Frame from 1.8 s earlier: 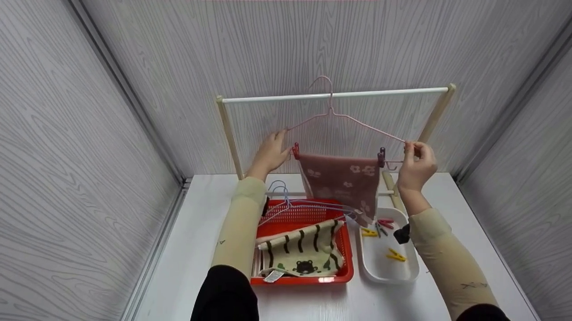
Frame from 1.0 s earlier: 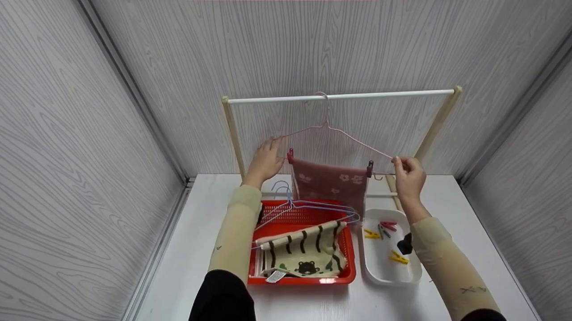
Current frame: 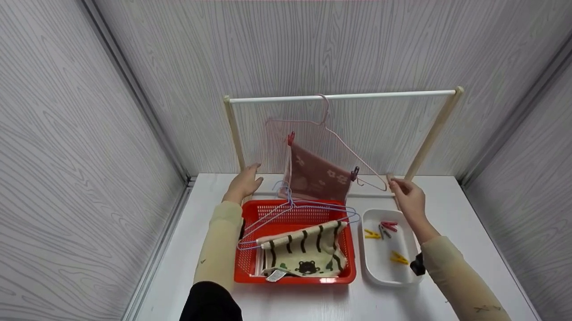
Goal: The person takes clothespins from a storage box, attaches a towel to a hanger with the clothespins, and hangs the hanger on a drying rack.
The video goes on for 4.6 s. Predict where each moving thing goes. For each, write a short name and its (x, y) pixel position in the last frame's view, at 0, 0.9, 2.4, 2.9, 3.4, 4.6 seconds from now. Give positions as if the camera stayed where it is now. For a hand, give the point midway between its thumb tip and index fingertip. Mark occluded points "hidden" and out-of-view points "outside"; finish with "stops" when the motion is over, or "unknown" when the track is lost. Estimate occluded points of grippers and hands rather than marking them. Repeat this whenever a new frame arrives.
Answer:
left hand: (258, 167) (239, 190) (238, 213) stops
right hand: (387, 177) (393, 190) (391, 213) (386, 221) (381, 222) (372, 227)

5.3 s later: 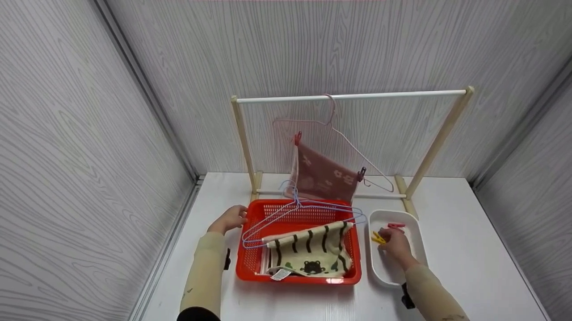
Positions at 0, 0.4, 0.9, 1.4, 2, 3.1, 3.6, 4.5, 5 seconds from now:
yellow clothespin: (379, 239) (378, 240) (379, 240) (379, 239) (380, 240) (383, 235) (381, 232) (375, 229) (372, 229)
right hand: (376, 235) (374, 237) (375, 237) (376, 237) (376, 237) (379, 233) (377, 229) (371, 226) (368, 226)

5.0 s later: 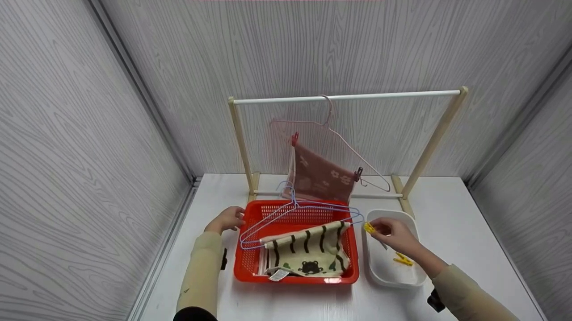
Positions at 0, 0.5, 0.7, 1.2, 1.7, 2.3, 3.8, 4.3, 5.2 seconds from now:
yellow clothespin: (369, 228) (368, 230) (367, 231) (369, 232) (370, 234) (368, 236) stops
left hand: (242, 213) (242, 213) (242, 214) (241, 214) (240, 215) (250, 224) (254, 227) (262, 246) (268, 237)
right hand: (365, 226) (363, 227) (363, 228) (365, 230) (366, 232) (365, 234) (366, 237) stops

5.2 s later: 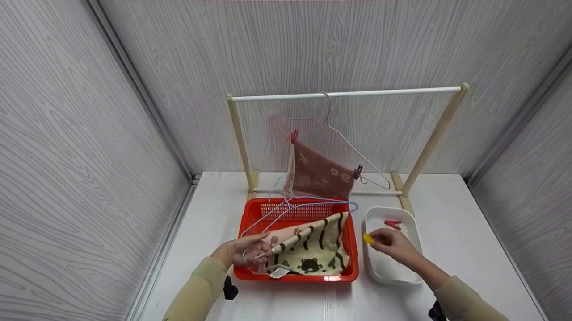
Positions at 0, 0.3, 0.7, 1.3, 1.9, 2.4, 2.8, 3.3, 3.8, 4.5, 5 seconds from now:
blue hanger with cream striped bear towel: (310, 242) (310, 241) (310, 242) (307, 242) (303, 234) (304, 228) (308, 225) (313, 220) (320, 215) stops
yellow clothespin: (368, 238) (368, 239) (370, 238) (372, 239) (374, 238) (374, 239) (376, 239) (375, 238) (378, 237) (383, 234) (384, 230)
left hand: (268, 235) (265, 240) (271, 235) (256, 224) (250, 211) (253, 201) (254, 198) (257, 194) (263, 188) stops
right hand: (364, 237) (364, 237) (366, 237) (369, 236) (371, 236) (371, 236) (373, 236) (372, 236) (374, 235) (380, 231) (380, 228)

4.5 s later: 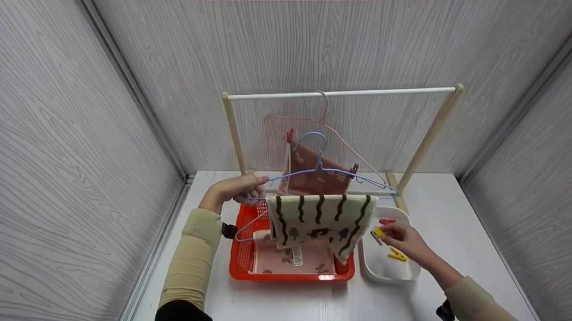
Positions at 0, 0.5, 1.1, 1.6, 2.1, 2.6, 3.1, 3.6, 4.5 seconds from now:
blue hanger with cream striped bear towel: (319, 213) (320, 213) (320, 214) (321, 214) (321, 215) (322, 216) (322, 215) (311, 220) (312, 229)
yellow clothespin: (379, 233) (380, 229) (378, 226) (375, 221) (371, 217) (363, 213) (344, 209) (317, 209) (298, 207)
right hand: (375, 230) (375, 228) (373, 225) (371, 220) (366, 216) (358, 208) (338, 200) (312, 203) (292, 196)

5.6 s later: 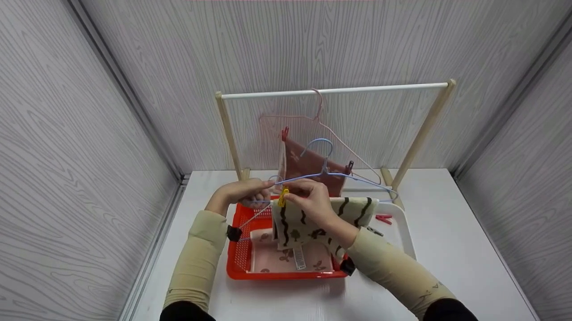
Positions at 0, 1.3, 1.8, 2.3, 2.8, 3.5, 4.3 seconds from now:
blue hanger with cream striped bear towel: (303, 227) (340, 212) (339, 213) (339, 213) (338, 212) (308, 230) (312, 225)
right hand: (280, 186) (270, 190) (272, 191) (273, 191) (275, 191) (287, 195) (303, 203)

